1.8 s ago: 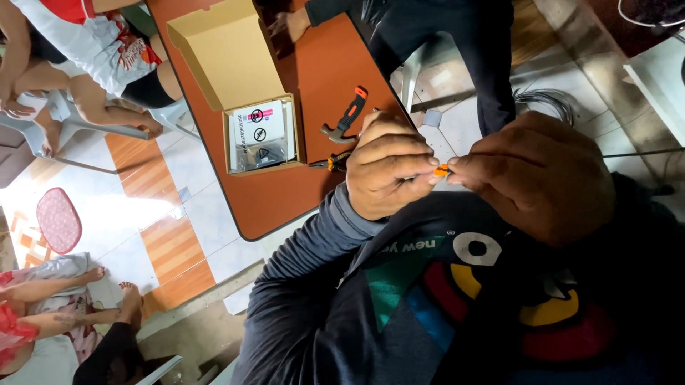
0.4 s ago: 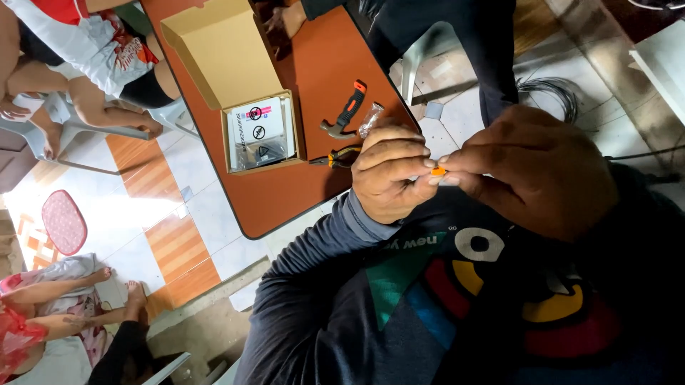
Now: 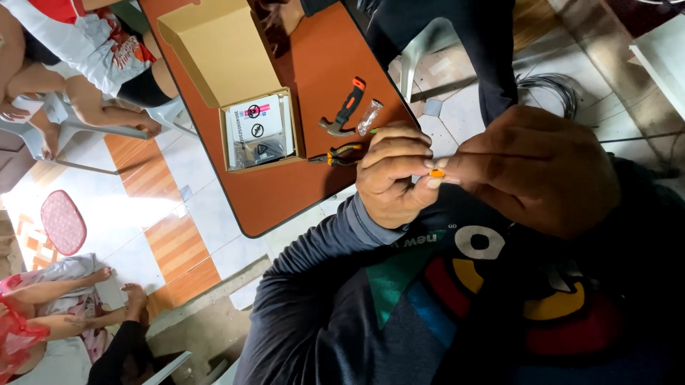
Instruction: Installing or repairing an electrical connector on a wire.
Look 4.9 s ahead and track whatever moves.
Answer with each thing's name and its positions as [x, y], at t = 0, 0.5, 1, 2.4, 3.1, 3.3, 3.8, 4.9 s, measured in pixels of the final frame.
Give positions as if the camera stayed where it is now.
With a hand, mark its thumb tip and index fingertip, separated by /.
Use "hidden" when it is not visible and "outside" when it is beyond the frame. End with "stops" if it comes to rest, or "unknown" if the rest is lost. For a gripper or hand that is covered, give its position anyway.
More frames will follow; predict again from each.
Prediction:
small orange connector: [437, 173] [437, 180] [434, 162] [450, 201] [452, 194] [449, 187] [440, 168] [457, 169]
thin black cable: hidden hidden hidden [486, 184] [493, 179] [489, 172] [453, 167] [484, 156]
orange-handled cutter: hidden hidden [572, 104] [499, 165] [501, 167] [498, 164] hidden hidden
left hand: [445, 176]/[430, 163] [448, 184]/[431, 171] [441, 166]/[436, 148] [458, 200]/[455, 186] [460, 192]/[458, 176] [456, 183]/[455, 172] [449, 173]/[446, 154] [458, 177]/[459, 159]
right hand: [462, 190]/[451, 169] [467, 194]/[448, 180] [458, 179]/[450, 158] [468, 208]/[482, 192] [464, 204]/[473, 178] [467, 196]/[474, 176] [469, 190]/[460, 160] [467, 182]/[466, 171]

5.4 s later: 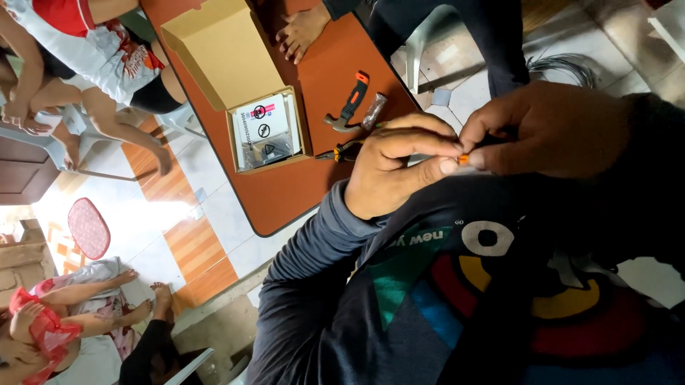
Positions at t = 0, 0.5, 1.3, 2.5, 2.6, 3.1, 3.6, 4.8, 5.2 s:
small orange connector: [462, 159] [474, 135] [463, 159] [448, 167] [446, 168] [437, 153] [415, 137] [445, 161] [450, 171]
thin black cable: [487, 142] hidden hidden hidden hidden hidden [439, 137] hidden hidden
orange-handled cutter: hidden [513, 161] [525, 177] hidden hidden [591, 103] hidden [503, 125] [499, 128]
left hand: [451, 170]/[457, 151] [460, 158]/[462, 129] [457, 173]/[465, 149] [447, 172]/[447, 158] [444, 170]/[446, 157] [447, 153]/[441, 143] [418, 139]/[421, 134] [452, 156]/[449, 150] [458, 168]/[453, 161]
right hand: [473, 168]/[475, 159] [474, 145]/[474, 153] [468, 156]/[482, 172] [466, 193]/[466, 168] [468, 193]/[463, 169] [470, 187]/[460, 166] [461, 153]/[456, 124] [452, 174]/[465, 158] [464, 176]/[472, 164]

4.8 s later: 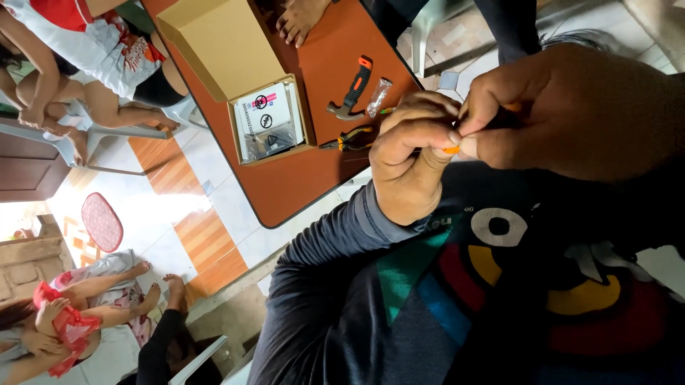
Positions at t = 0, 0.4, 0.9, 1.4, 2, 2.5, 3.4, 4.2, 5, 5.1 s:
small orange connector: [451, 150] [457, 160] [454, 155] [449, 143] [470, 147] [467, 146] [465, 147] [463, 145] [467, 139] [467, 140]
orange-handled cutter: [514, 108] [510, 111] [505, 114] hidden hidden hidden hidden [512, 128] [513, 133] hidden
left hand: [457, 144]/[454, 138] [464, 158]/[459, 149] [466, 153]/[454, 148] [462, 141]/[451, 137] [477, 156]/[465, 152] [474, 153]/[465, 148] [469, 148]/[467, 146] [473, 150]/[462, 144] [479, 143]/[465, 137] [479, 145]/[465, 138]
right hand: [458, 163]/[473, 145] [472, 164]/[481, 151] [470, 169]/[492, 152] [464, 160]/[478, 140] [478, 177]/[493, 153] [476, 176]/[484, 142] [480, 152]/[485, 142] [470, 166]/[483, 144] [479, 168]/[489, 136] [476, 166]/[485, 134]

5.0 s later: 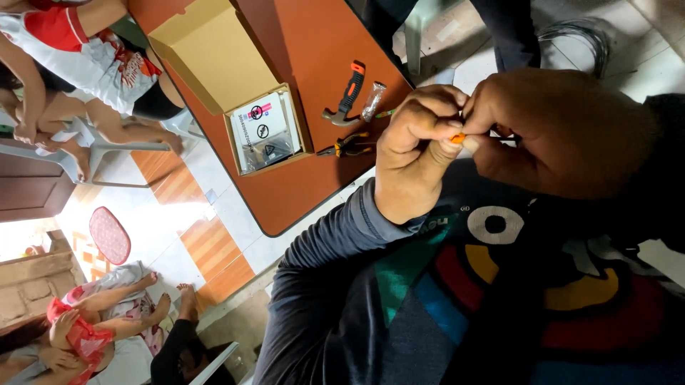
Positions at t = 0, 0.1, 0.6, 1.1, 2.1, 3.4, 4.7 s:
small orange connector: [457, 138] [458, 139] [460, 133] [448, 119] [451, 147] [459, 158] [453, 143]
thin black cable: [501, 138] [502, 138] [499, 131] [483, 116] [500, 146] [507, 145] [469, 141]
left hand: [469, 142]/[455, 136] [469, 143]/[456, 138] [463, 139]/[458, 134] [450, 123]/[450, 120] [456, 150]/[453, 137] [468, 155]/[460, 147] [460, 151]/[456, 128]
right hand: [471, 166]/[480, 134] [469, 164]/[476, 132] [466, 161]/[479, 129] [467, 136]/[473, 115] [474, 170]/[473, 139] [470, 173]/[476, 147] [488, 167]/[480, 135]

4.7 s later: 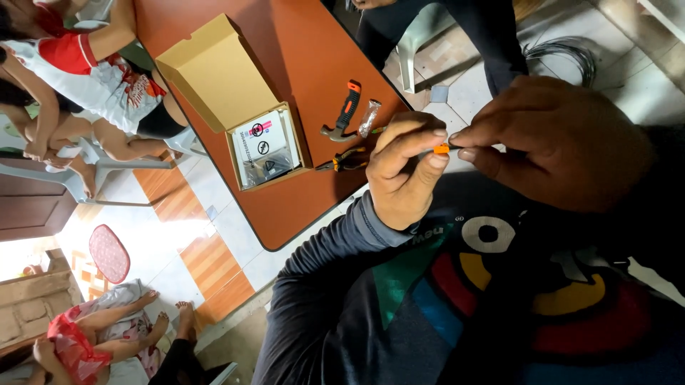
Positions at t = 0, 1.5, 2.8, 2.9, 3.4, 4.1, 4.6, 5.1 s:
small orange connector: [441, 150] [442, 144] [437, 169] [438, 172] [439, 172] [452, 159] [443, 161] [450, 181]
thin black cable: [456, 148] [476, 145] [490, 167] hidden hidden hidden [463, 159] hidden
left hand: [448, 157]/[444, 136] [443, 151]/[440, 141] [442, 175]/[434, 161] [442, 177]/[435, 163] [442, 182]/[442, 173] [456, 169]/[449, 158] [449, 163]/[443, 154] [457, 184]/[454, 166]
right hand: [476, 172]/[466, 142] [469, 170]/[466, 133] [463, 189]/[453, 163] [465, 192]/[456, 167] [474, 202]/[456, 180] [478, 178]/[464, 157] [479, 179]/[464, 149] [470, 182]/[478, 167]

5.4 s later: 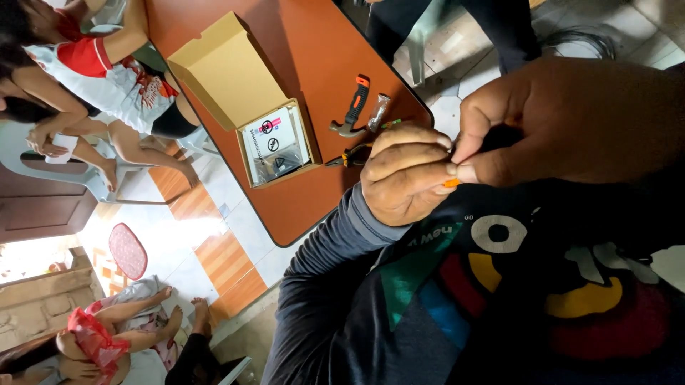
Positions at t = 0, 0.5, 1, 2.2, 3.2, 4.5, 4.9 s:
small orange connector: [452, 183] [460, 171] [463, 179] [461, 177] [471, 170] [451, 152] [441, 137]
thin black cable: hidden hidden hidden hidden [503, 163] [466, 149] [459, 137]
orange-handled cutter: [515, 121] hidden hidden [507, 146] hidden hidden hidden
left hand: [465, 185]/[456, 166] [464, 181]/[463, 157] [464, 188]/[465, 168] [467, 186]/[460, 166] [472, 182]/[470, 158] [458, 142]/[458, 139] [449, 136]/[450, 131]
right hand: [464, 185]/[475, 168] [482, 176]/[485, 167] [479, 178]/[494, 170] [478, 190]/[491, 174] [480, 197]/[487, 165] [487, 173]/[481, 142] [479, 162]/[477, 132]

